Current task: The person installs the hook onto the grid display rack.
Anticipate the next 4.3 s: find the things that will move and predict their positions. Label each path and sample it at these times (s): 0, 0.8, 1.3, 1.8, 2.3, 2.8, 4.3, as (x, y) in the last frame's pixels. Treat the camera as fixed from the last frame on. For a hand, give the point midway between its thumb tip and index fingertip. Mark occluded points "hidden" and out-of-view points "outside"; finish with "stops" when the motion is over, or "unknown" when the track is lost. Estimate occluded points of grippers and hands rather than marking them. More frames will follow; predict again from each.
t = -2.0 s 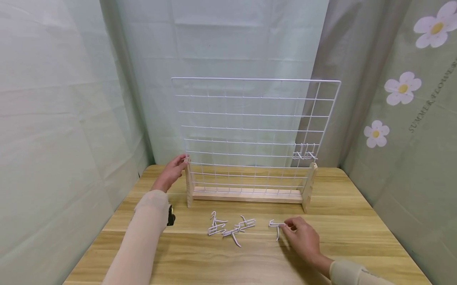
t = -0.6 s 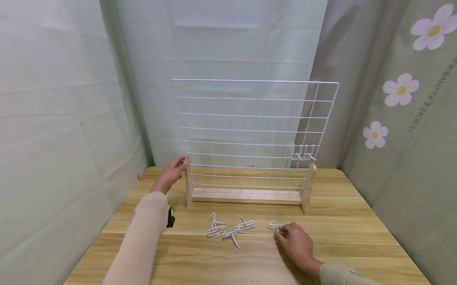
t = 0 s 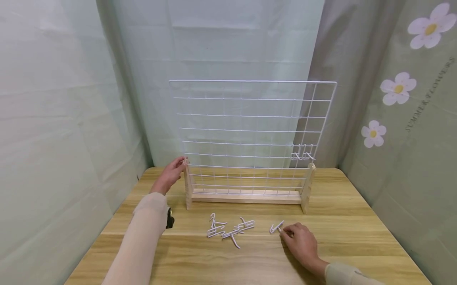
white metal hook: (276, 228) (277, 228) (280, 216) (281, 198) (278, 182) (276, 167) (275, 161)
right hand: (274, 233) (275, 231) (276, 222) (276, 203) (273, 187) (270, 172) (268, 166)

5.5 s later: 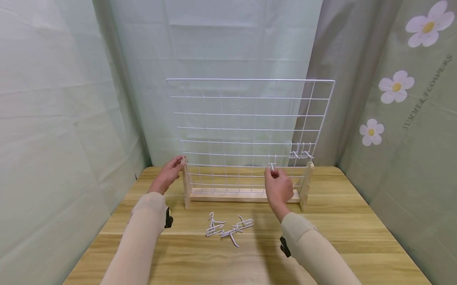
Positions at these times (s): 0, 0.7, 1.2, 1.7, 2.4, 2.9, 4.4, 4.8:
right hand: (261, 172) (262, 179) (258, 186) (252, 194) (239, 213) (242, 219) stops

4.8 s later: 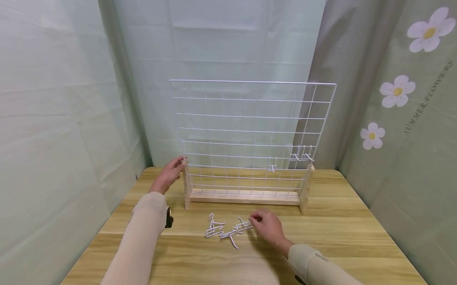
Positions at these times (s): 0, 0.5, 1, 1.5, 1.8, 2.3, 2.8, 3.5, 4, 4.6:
white metal hook: (244, 225) (243, 227) (244, 230) (245, 229) (245, 229) (244, 229) (245, 229) (245, 227) (246, 221) (250, 202)
right hand: (242, 220) (242, 226) (243, 230) (244, 227) (243, 227) (240, 228) (239, 230) (240, 229) (241, 223) (244, 203)

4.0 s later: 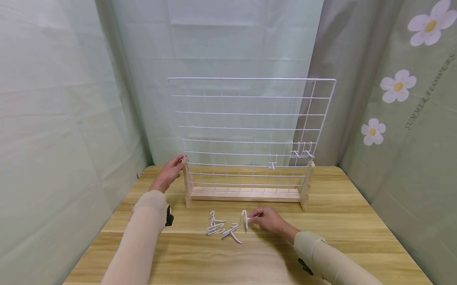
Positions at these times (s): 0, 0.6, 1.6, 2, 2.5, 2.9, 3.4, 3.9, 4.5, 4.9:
white metal hook: (246, 219) (250, 200) (263, 174) (264, 165) (260, 161) stops
right hand: (242, 221) (245, 201) (257, 175) (256, 168) (253, 164) (255, 163) (254, 168) (262, 176) (296, 178) (313, 168)

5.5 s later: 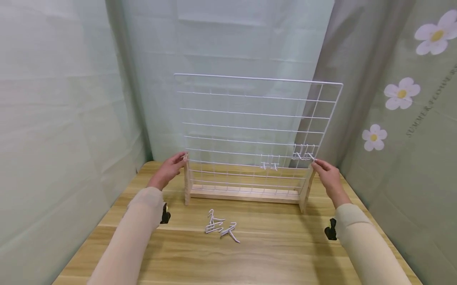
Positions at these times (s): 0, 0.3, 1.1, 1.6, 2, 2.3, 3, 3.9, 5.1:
left hand: (178, 156) (175, 160) (168, 179) (179, 188) (188, 195) (200, 199) (215, 210) (204, 209) (197, 208)

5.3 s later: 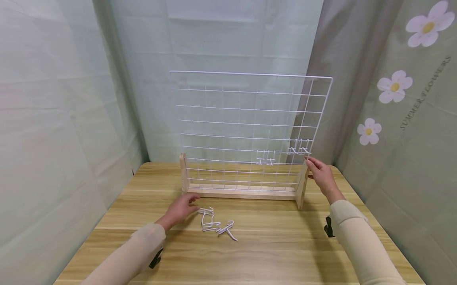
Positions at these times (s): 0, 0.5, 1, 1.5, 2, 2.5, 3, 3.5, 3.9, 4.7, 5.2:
white metal hook: (205, 213) (205, 215) (205, 214) (205, 214) (206, 214) (205, 213) (205, 198) (205, 187) (206, 178) (201, 154) (200, 151)
left hand: (191, 203) (191, 208) (193, 217) (195, 221) (195, 221) (193, 217) (194, 203) (195, 190) (196, 182) (192, 159) (192, 155)

